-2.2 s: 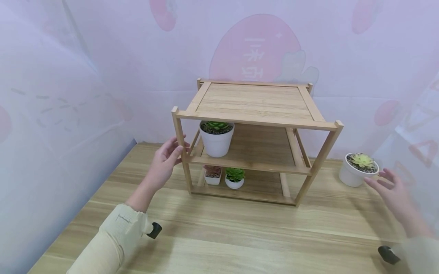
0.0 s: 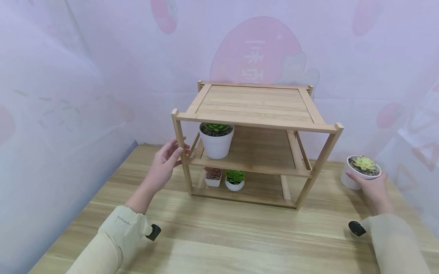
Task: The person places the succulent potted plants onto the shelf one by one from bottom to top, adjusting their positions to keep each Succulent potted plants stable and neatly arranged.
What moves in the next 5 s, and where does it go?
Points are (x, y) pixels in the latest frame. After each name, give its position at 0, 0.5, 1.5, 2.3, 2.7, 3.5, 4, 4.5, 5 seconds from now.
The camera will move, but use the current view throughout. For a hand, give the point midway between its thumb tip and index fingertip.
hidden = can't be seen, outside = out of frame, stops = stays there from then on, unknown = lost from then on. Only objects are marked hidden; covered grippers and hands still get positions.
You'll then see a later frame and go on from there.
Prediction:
pale green succulent in white pot: (361, 173) (360, 172) (360, 169) (355, 168) (353, 169) (354, 173) (356, 179) (356, 185) (353, 192)
right hand: (354, 169) (354, 168) (350, 163) (348, 163) (345, 164) (351, 168) (355, 173) (354, 179) (351, 189)

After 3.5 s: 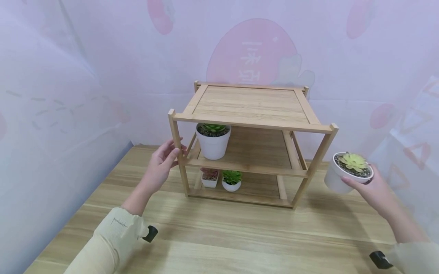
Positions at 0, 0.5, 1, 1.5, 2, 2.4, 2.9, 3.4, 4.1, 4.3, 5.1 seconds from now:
pale green succulent in white pot: (348, 172) (351, 178) (350, 184) (347, 191) (341, 198) (328, 202) (317, 201) (310, 194) (296, 185) (293, 182) (282, 168)
right hand: (345, 168) (349, 172) (349, 178) (345, 188) (339, 196) (325, 200) (314, 197) (307, 189) (291, 180) (288, 177) (278, 163)

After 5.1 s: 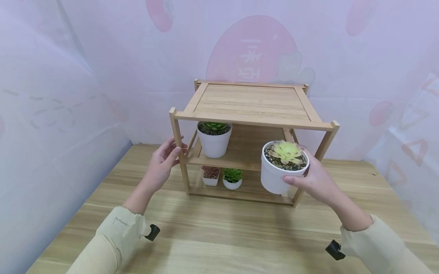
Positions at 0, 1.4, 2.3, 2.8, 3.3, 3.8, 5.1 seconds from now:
pale green succulent in white pot: (283, 166) (272, 149) (266, 143) (261, 142) stops
right hand: (279, 161) (267, 138) (265, 129) (258, 130) (257, 127) (256, 129) (257, 131)

